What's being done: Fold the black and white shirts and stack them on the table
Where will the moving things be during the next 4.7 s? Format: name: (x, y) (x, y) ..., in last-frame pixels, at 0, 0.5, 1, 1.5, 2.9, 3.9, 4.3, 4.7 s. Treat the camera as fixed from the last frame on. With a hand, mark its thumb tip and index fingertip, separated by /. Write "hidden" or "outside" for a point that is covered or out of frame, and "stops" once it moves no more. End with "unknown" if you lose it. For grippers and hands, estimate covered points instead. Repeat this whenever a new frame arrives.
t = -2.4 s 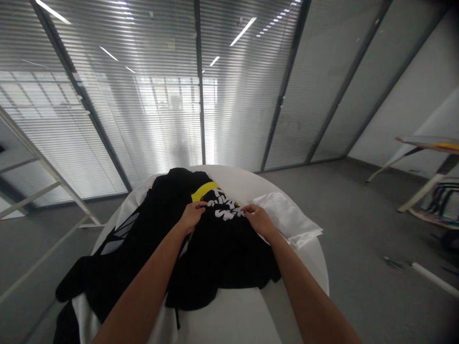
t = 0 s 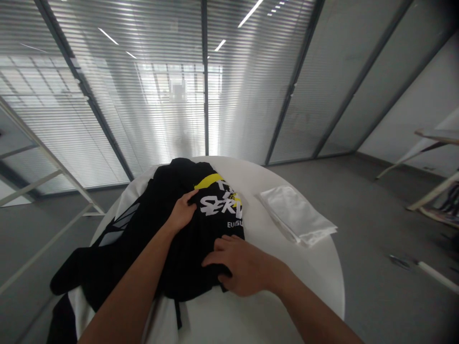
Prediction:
black T-shirt with white and yellow print: (211, 229) (216, 227) (223, 237) stops
left hand: (197, 205)/(199, 189) (193, 208)/(200, 194) (203, 222)/(210, 215) (205, 216)/(207, 207) (212, 202)/(215, 203) (207, 219)/(202, 214) (191, 245)/(195, 240) (187, 239)/(204, 239)
right hand: (224, 277)/(208, 265) (227, 233)/(225, 236) (241, 265)/(243, 267) (230, 243)/(238, 246) (225, 257)/(218, 225) (232, 238)/(217, 231) (231, 285)/(220, 286) (234, 287)/(223, 289)

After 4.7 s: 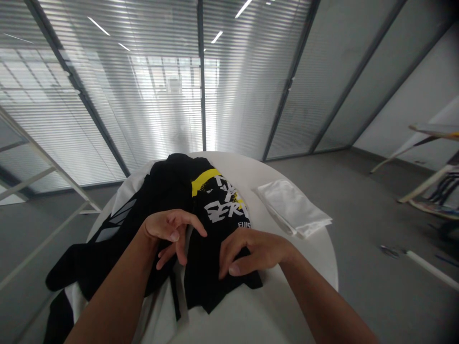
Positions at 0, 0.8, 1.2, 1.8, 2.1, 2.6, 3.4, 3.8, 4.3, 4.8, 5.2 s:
black T-shirt with white and yellow print: (217, 231) (224, 247) (224, 255) (223, 266) stops
left hand: (183, 232)/(202, 232) (206, 219)/(205, 207) (207, 209)/(200, 200) (206, 212)/(201, 208) (207, 205)/(196, 203) (200, 209)/(197, 203) (204, 204)/(201, 211) (202, 206)/(200, 209) (202, 195)/(197, 203) (207, 194)/(203, 193) unknown
right hand: (232, 277)/(220, 280) (242, 231)/(233, 221) (239, 208)/(239, 205) (244, 207)/(244, 201) (242, 205)/(241, 196) (243, 203)/(242, 194) (240, 201)/(238, 196) (243, 201)/(240, 193) (244, 203)/(237, 194) (246, 203)/(236, 192) (243, 206)/(236, 191)

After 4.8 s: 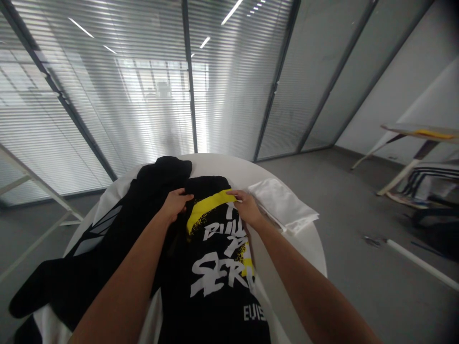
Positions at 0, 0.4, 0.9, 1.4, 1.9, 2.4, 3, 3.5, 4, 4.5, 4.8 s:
right hand: (237, 204)/(227, 193) (234, 206)/(226, 192) (238, 192)/(237, 183) (241, 192)/(246, 175) (242, 185)/(239, 184) (249, 193)/(246, 193) (230, 206)/(228, 199) (232, 212)/(225, 208) (236, 196)/(232, 195) (229, 204)/(229, 193) (233, 212)/(231, 196)

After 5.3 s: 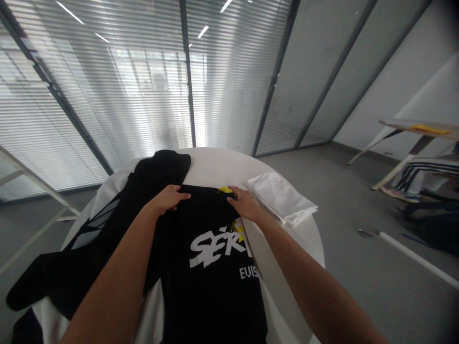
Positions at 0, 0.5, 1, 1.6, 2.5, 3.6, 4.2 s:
black T-shirt with white and yellow print: (213, 254) (213, 254) (213, 253) (212, 250) (211, 245) (212, 254) (210, 236)
left hand: (194, 195)/(190, 197) (194, 192)/(194, 188) (193, 193)/(192, 185) (194, 190)/(193, 183) (185, 189)/(185, 180) (196, 203)/(187, 204) (191, 190)/(188, 183)
right hand: (229, 198)/(228, 187) (228, 193)/(230, 181) (233, 187)/(233, 180) (234, 185)/(238, 181) (240, 184)/(236, 183) (235, 198)/(234, 195) (236, 189)/(236, 186)

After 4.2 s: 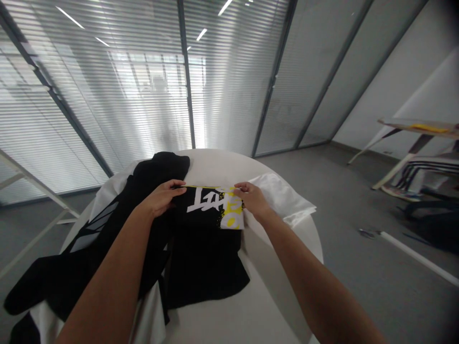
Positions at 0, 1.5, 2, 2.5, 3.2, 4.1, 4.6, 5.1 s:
black T-shirt with white and yellow print: (208, 237) (207, 208) (212, 203) (211, 203) (206, 209) stops
left hand: (188, 191)/(186, 185) (205, 200)/(203, 194) (214, 210)/(210, 204) (210, 231)/(213, 223) (186, 224)/(182, 217) (187, 226)/(202, 203) (194, 240)/(192, 230) (174, 241)/(176, 238)
right hand: (234, 190)/(234, 187) (229, 204)/(231, 192) (227, 210)/(224, 195) (228, 230)/(231, 225) (230, 238)/(225, 232) (220, 230)/(219, 219) (214, 225)/(210, 223) (206, 224)/(208, 223)

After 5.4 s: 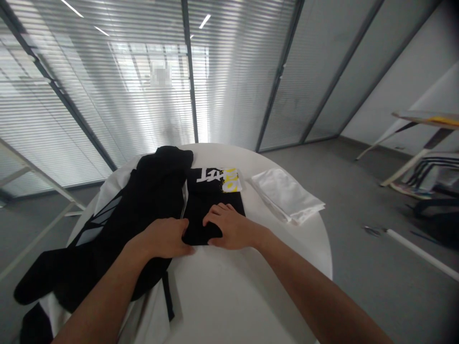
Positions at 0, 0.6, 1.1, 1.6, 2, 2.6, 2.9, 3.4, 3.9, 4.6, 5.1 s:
black T-shirt with white and yellow print: (212, 204) (211, 207) (213, 207) (214, 211) (216, 216) (218, 217) (218, 216) (215, 205) (217, 211) stops
left hand: (190, 245)/(183, 237) (183, 227)/(182, 233) (190, 216)/(181, 213) (194, 217)/(179, 232) (194, 212)/(183, 226) (199, 186)/(191, 188) (197, 189)/(193, 184) (193, 190)/(192, 177) (179, 190)/(180, 190) (208, 197)/(204, 191) (207, 193)/(203, 194)
right hand: (211, 243)/(206, 226) (213, 213)/(213, 218) (230, 204)/(232, 192) (233, 199)/(234, 187) (237, 194)/(236, 193) (238, 195)/(235, 179) (239, 191)/(241, 174) (241, 181)/(242, 177) (259, 188)/(250, 189) (232, 199)/(234, 189) (227, 200)/(227, 185)

